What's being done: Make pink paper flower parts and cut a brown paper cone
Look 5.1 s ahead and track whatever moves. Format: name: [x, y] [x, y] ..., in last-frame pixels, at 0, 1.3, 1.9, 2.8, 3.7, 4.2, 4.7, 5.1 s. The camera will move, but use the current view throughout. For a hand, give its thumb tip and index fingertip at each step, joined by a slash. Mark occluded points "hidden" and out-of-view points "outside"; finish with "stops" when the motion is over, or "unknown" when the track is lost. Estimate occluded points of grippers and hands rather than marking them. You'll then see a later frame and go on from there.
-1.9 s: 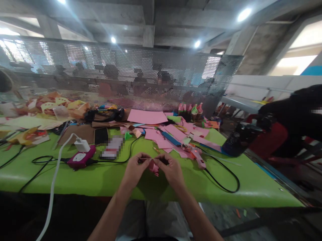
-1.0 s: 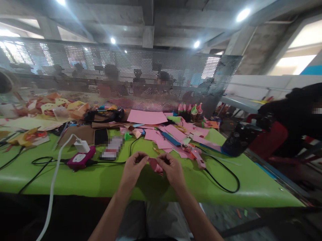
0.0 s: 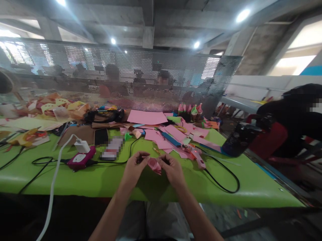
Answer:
pink paper flower part: [154, 165] [158, 159] [159, 161] [160, 162] stops
left hand: [149, 158]/[148, 156] [154, 163]/[156, 163] [153, 165]/[157, 164] [153, 167]/[158, 164] [152, 166]/[156, 162] stops

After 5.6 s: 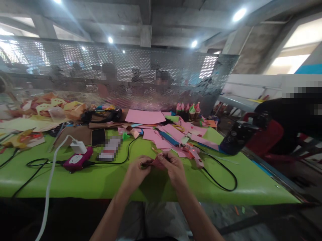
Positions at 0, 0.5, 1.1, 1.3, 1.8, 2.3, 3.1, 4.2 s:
left hand: [150, 167]/[155, 163] [154, 162]/[156, 164] [151, 160]/[153, 162] stops

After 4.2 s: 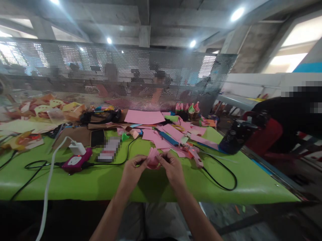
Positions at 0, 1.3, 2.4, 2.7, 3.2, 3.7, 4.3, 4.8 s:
pink paper flower part: [153, 159] [152, 156] [156, 159] [158, 160] [159, 162] [159, 162] [156, 160] [153, 157]
right hand: [157, 155]/[159, 160] [156, 158]/[159, 161] [157, 157]/[158, 159] [157, 156]/[158, 159] [157, 157]/[160, 160] [158, 156]/[158, 159] [158, 155]/[159, 156] [158, 155]/[159, 149]

